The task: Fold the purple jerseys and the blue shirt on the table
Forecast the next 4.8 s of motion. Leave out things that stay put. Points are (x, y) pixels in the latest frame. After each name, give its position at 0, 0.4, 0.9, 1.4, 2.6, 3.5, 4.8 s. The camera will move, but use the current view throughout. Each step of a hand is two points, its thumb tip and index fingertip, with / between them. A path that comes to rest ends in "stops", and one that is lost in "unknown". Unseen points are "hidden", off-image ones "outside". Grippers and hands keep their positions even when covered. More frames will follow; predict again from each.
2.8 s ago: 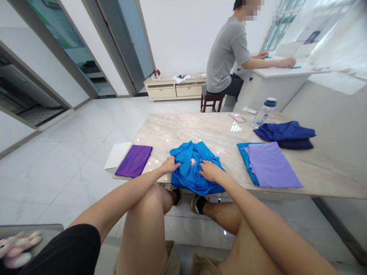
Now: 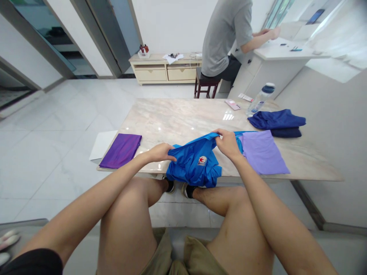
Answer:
bright blue T-shirt with white logos: (194, 161) (195, 158) (178, 148) (167, 160) (166, 168) (182, 152) (182, 149)
left hand: (178, 161)/(172, 159) (173, 139)/(172, 136) (50, 55)/(44, 55) outside/(23, 75) (69, 128)/(79, 130) (142, 129)/(140, 133) (165, 164)/(165, 154)
right hand: (217, 137)/(210, 134) (235, 120)/(226, 116) unknown

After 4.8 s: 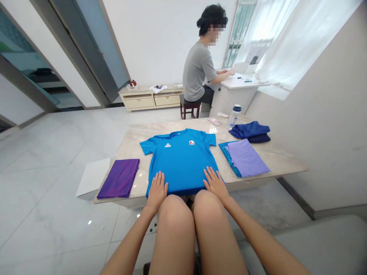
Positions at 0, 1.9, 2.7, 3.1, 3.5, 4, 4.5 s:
left hand: (166, 184)/(164, 174) (148, 215)/(145, 220) (168, 144)/(166, 139) (156, 158)/(154, 153) (138, 158)/(136, 158) (141, 153)/(140, 154) (139, 151)/(137, 150)

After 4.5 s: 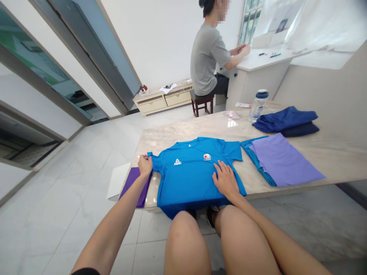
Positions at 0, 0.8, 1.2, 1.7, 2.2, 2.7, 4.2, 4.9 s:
bright blue T-shirt with white logos: (196, 173) (198, 172) (198, 172) (202, 172) (204, 172) (197, 175) (193, 160) (198, 175)
left hand: (151, 157)/(150, 156) (177, 167)/(175, 158) (178, 173)/(177, 164) (178, 173)/(178, 165) (178, 173)/(178, 164) (177, 173)/(178, 166) (166, 125)/(161, 126) (162, 178)/(167, 179)
right hand: (216, 173)/(214, 164) (215, 173)/(213, 163) (216, 182)/(212, 173) (233, 149)/(241, 150) (238, 144)/(241, 144) (205, 141)/(206, 136) (208, 115)/(208, 115) (246, 172)/(239, 176)

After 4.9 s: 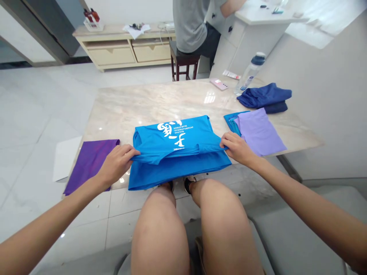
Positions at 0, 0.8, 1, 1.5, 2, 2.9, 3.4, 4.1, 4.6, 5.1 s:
bright blue T-shirt with white logos: (178, 150) (176, 152) (176, 151) (177, 151) (178, 150) (177, 150) (173, 149) (158, 157) stops
left hand: (131, 156)/(138, 156) (133, 178)/(140, 182) (142, 180)/(145, 183) (155, 179)/(160, 179) (159, 180)/(159, 179) (188, 158)/(189, 159) (218, 149)/(210, 151) (168, 161)/(168, 160) (141, 175)/(140, 174) (137, 157)/(137, 152)
right hand: (228, 146)/(221, 150) (218, 165)/(216, 171) (217, 164)/(214, 167) (210, 171)/(207, 168) (210, 171)/(206, 174) (221, 146)/(221, 142) (211, 140)/(215, 144) (169, 125)/(171, 125) (137, 134)/(136, 135) (175, 136)/(172, 136)

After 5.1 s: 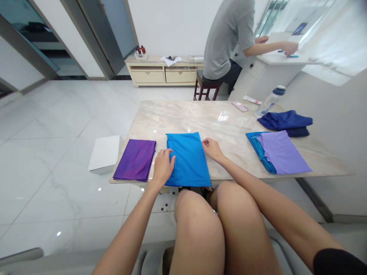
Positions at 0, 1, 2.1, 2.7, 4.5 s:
bright blue T-shirt with white logos: (187, 159) (185, 159) (245, 147) (202, 157) (184, 159)
left hand: (173, 156)/(173, 152) (169, 150)/(168, 154) unknown
right hand: (204, 144)/(201, 144) (201, 152)/(203, 154) (280, 116)/(268, 121) (218, 145)/(220, 143) (189, 147)/(190, 144)

